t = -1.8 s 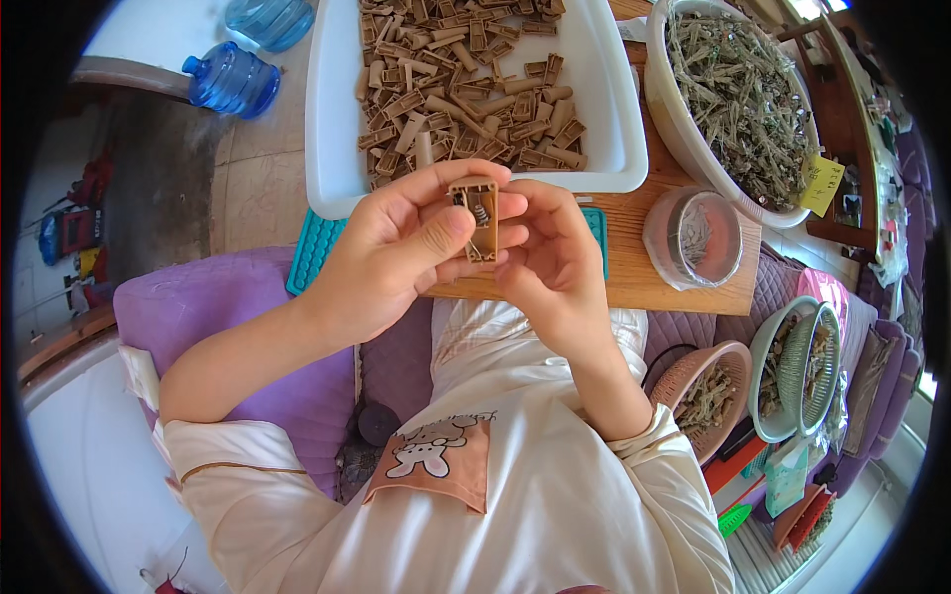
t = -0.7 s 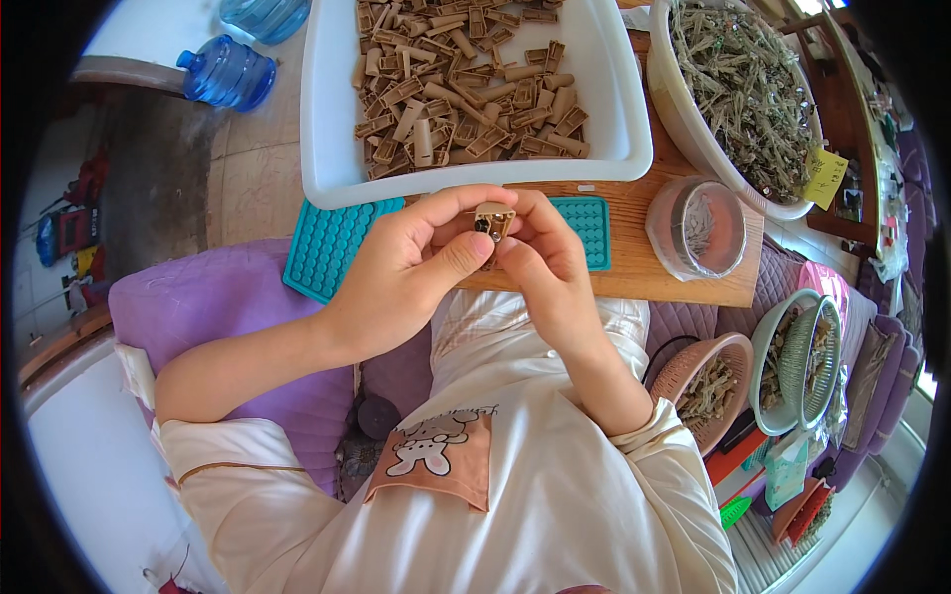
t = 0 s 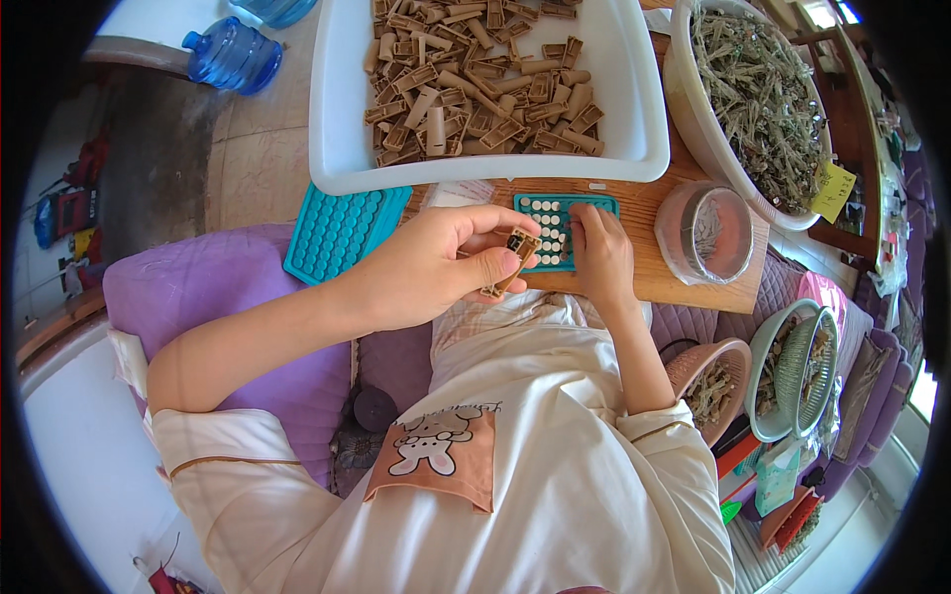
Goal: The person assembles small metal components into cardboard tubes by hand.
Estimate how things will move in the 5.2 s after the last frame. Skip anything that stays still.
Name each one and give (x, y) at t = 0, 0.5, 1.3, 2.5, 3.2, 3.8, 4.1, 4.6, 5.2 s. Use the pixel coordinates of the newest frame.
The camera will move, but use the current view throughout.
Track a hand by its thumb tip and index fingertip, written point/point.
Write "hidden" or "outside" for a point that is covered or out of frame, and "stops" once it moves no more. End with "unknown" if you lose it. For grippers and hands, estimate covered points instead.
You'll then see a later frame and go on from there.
brown tube half-shell: (513, 257) (508, 252) (511, 256) (509, 277) (513, 276) (496, 284) (501, 281) (513, 281) (511, 268)
silver button battery: hidden (570, 237) (505, 263) hidden hidden hidden hidden hidden hidden
silver button battery: hidden hidden hidden (566, 248) (523, 285) hidden hidden hidden hidden
left hand: (517, 259)/(537, 235) (511, 250)/(528, 229) (501, 268)/(526, 249) (495, 288)/(520, 278) (507, 292)/(527, 262) (492, 299)/(501, 282) (488, 298)/(501, 276) (508, 299)/(526, 289) (508, 280)/(527, 268)
right hand: (578, 226)/(575, 214) (572, 245)/(583, 232) (575, 241)/(576, 226) (575, 253)/(574, 239) (526, 290)/(541, 280) (519, 295)/(522, 282) (523, 283)/(520, 238) (427, 92)/(451, 73) (451, 99)/(461, 85)

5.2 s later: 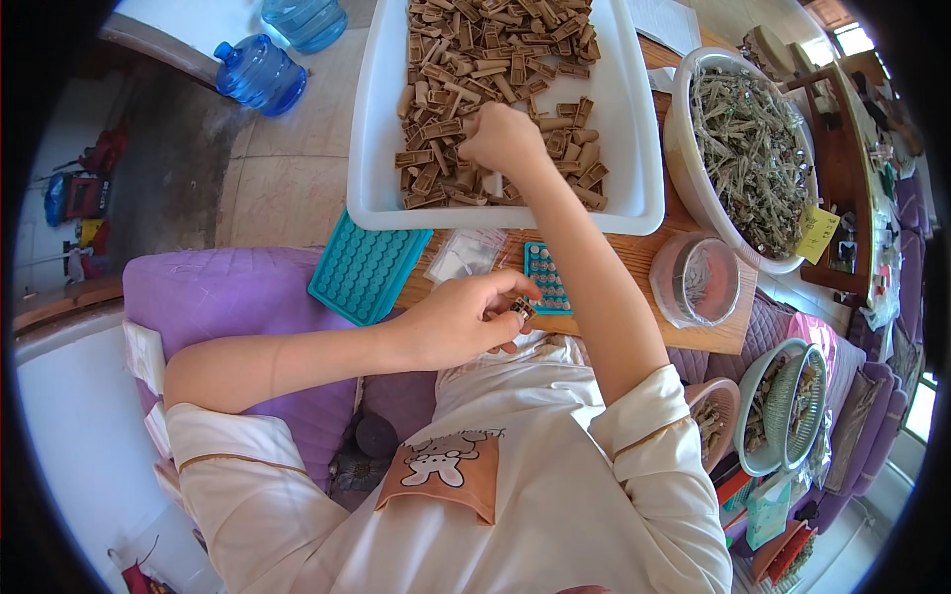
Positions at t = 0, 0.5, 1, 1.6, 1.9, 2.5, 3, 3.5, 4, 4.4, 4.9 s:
brown tube half-shell: (522, 307) (523, 263) (533, 236) (533, 286) (528, 294) (521, 302) (514, 296) (516, 303) (515, 282) (510, 271) (501, 285)
brown tube half-shell cover: hidden (591, 189) (554, 247) (534, 268) (532, 280) (526, 293) (520, 288) (524, 307) (523, 284) (519, 272) (509, 286)
bundled LED wire string: hidden hidden hidden (509, 195) (496, 227) hidden hidden hidden (511, 323) (512, 315) (490, 335)
small clear plastic tab: hidden hidden hidden hidden hidden hidden hidden (715, 279) (636, 273) (534, 256) (522, 265)
left hand: (519, 318)/(535, 309) (516, 255)/(535, 236) (535, 265)/(544, 209) (546, 306)/(547, 253) (546, 323)/(548, 269) (538, 323)/(536, 301) (532, 313)/(528, 297) (518, 301)/(545, 287) (511, 256)/(530, 251) (507, 245)/(526, 246) (508, 265)/(521, 258)
right hand: (472, 150)/(481, 137) (591, 200)/(586, 157) (542, 285)/(557, 238) (490, 288)/(514, 265) (468, 299)/(477, 278) (698, 278)/(702, 268) (686, 264)/(687, 256) (725, 280)/(724, 269) (646, 271)/(650, 266) (547, 258)/(555, 257) (530, 265)/(537, 261)

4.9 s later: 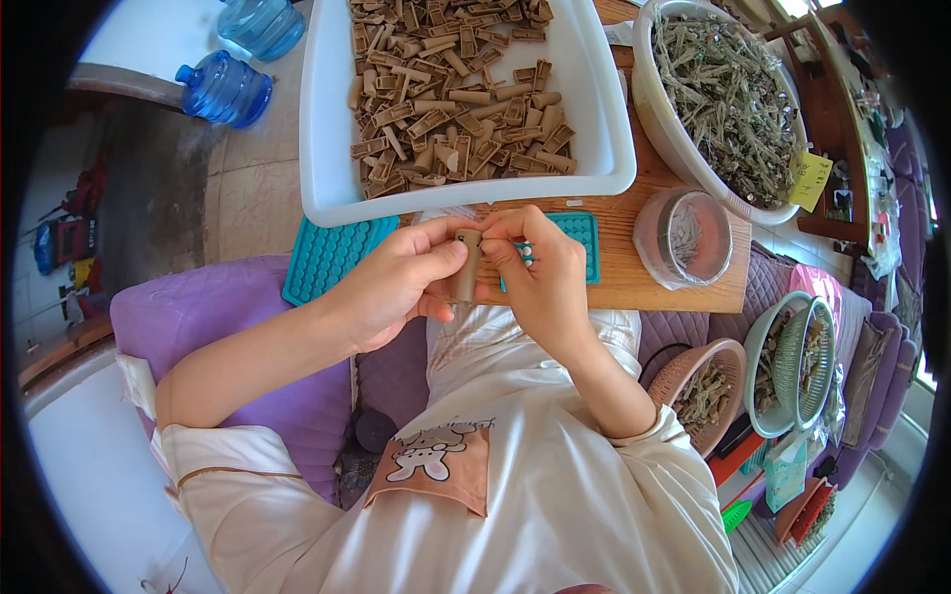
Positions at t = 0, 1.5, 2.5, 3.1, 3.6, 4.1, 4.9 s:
brown tube half-shell: (464, 266) (448, 262) (506, 302) (478, 319) (479, 342) (683, 346) hidden
brown tube half-shell cover: (473, 266) (457, 264) (515, 299) (488, 314) (489, 340) (689, 344) hidden
bundled LED wire string: (458, 319) hidden (538, 238) (503, 247) (444, 274) (698, 322) hidden
left hand: (466, 244)/(484, 235) (446, 242)/(460, 243) (507, 379)/(493, 241) (515, 376)/(504, 283) (504, 379)/(512, 306) (516, 272)/(514, 229) (497, 129)/(510, 114)
right hand: (492, 240)/(498, 236) (472, 244)/(475, 242) (520, 327)/(476, 293) (461, 340)/(455, 314) (452, 349)/(457, 334) (689, 333)/(690, 325) (780, 256)/(781, 244)

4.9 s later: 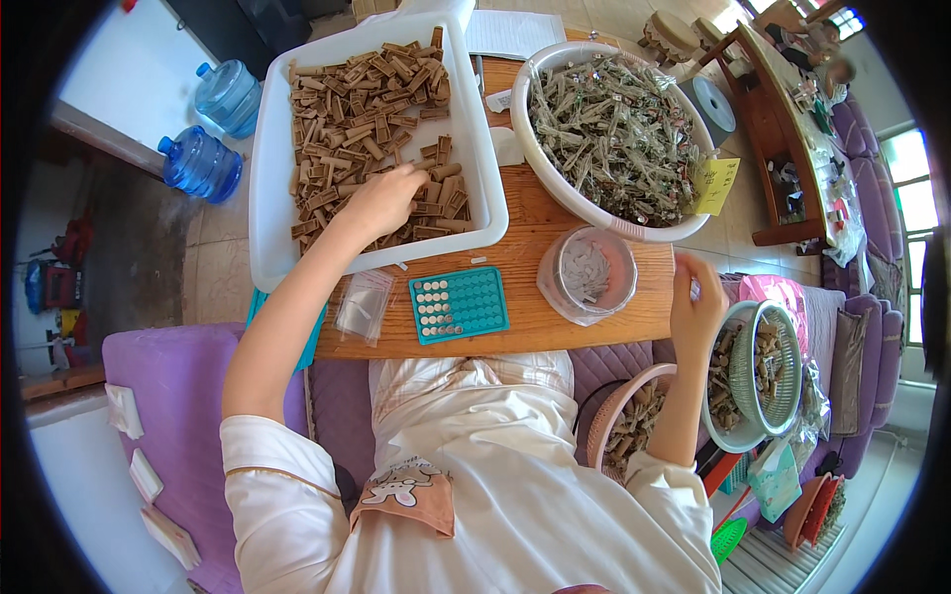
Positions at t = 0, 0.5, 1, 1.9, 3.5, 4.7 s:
brown tube half-shell: hidden hidden hidden (449, 319) (467, 326) (444, 317)
left hand: (408, 203)/(419, 188) (409, 215)/(419, 197) (410, 177)/(410, 162) (444, 333)/(439, 303) (469, 331)/(474, 306) (428, 317)/(441, 295)
right hand: (685, 268)/(683, 256) (683, 159)/(689, 150) (770, 81)/(763, 75) (468, 332)/(469, 321) (483, 352)/(476, 325) (472, 339)/(465, 295)

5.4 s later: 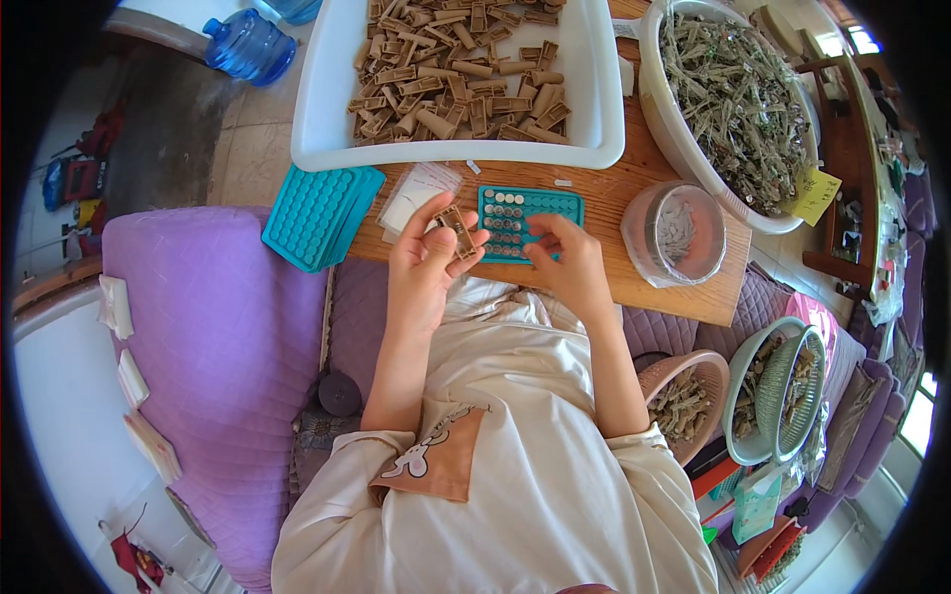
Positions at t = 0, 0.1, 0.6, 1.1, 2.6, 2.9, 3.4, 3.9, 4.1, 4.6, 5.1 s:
brown tube half-shell: (456, 232) (450, 235) (484, 259) (475, 264) (475, 271) (484, 271) (498, 267) (511, 274) (500, 292) (478, 272) (490, 248)
brown tube half-shell cover: hidden hidden hidden hidden hidden hidden hidden hidden hidden (437, 74) (566, 177)
silver button battery: hidden hidden (503, 260) (475, 260) (474, 266) hidden hidden hidden hidden hidden hidden
left hand: (453, 229)/(453, 199) (446, 230)/(446, 199) (485, 257)/(489, 226) (475, 259)/(486, 237) (473, 259)/(486, 244) (483, 262)/(496, 245) (501, 269)/(512, 250) (509, 285)/(520, 264) (496, 293)/(517, 274) (469, 259)/(487, 238) (472, 244)/(477, 210)
right hand: (529, 248)/(530, 224) (527, 253)/(528, 231) (518, 259)/(524, 243) (533, 249)/(540, 223) (528, 245)/(528, 234) (523, 250)/(524, 237) (515, 269)/(517, 262) (522, 271)/(523, 248) (491, 242)/(479, 219) (459, 89)/(457, 84) (552, 203)/(556, 168)

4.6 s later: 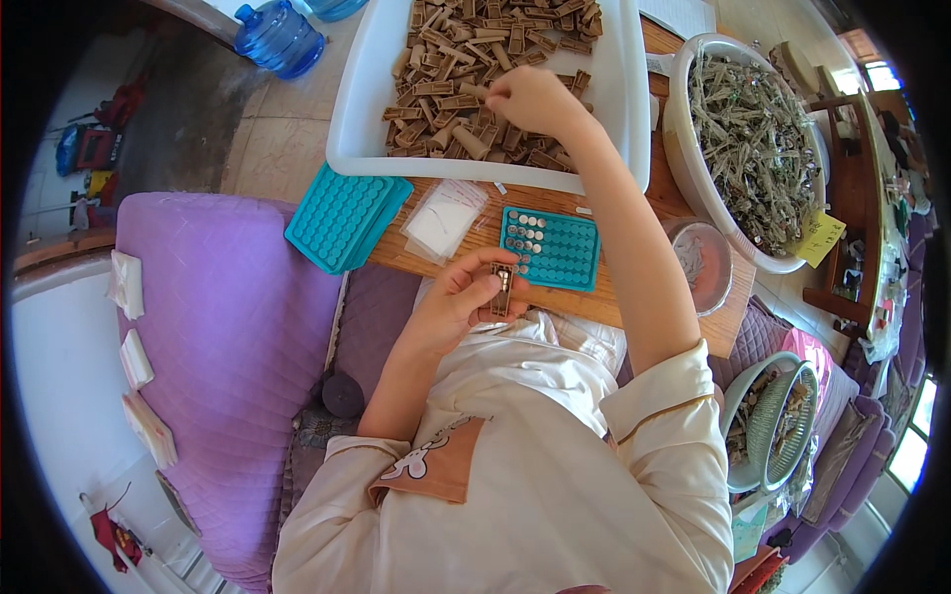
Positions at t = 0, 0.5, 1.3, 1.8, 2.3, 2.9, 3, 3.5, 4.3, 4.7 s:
brown tube half-shell: (501, 290) (517, 269) (556, 290) (561, 313) (539, 278) (537, 274) (540, 278) (548, 284) (555, 299) (555, 313)
brown tube half-shell cover: (475, 92) (595, 209) (571, 296) (573, 314) (548, 276) (545, 271) (548, 274) (556, 283) (563, 301) (564, 314)
bundled LED wire string: hidden hidden hidden (551, 267) (559, 285) (568, 306) (568, 320) (577, 328) (569, 357) (566, 364)
small clear plastic tab: hidden hidden hidden hidden hidden hidden hidden (690, 249) (614, 285) (582, 301)
left hand: (494, 276)/(512, 258) (501, 264)/(507, 231) (563, 309)/(568, 270) (587, 332)/(584, 286) (534, 278)/(552, 251) (522, 267)/(535, 241) (524, 269)/(539, 244) (532, 274)/(553, 251) (534, 274)/(570, 269) (546, 295)/(570, 277)
right hand: (495, 109)/(493, 104) (581, 232)/(587, 200) (559, 318)/(577, 295) (545, 324)/(558, 301) (574, 299)/(583, 282) (680, 252)/(679, 245) (679, 254)/(677, 246) (695, 250)/(695, 246) (636, 285)/(634, 280) (596, 317)/(603, 307)

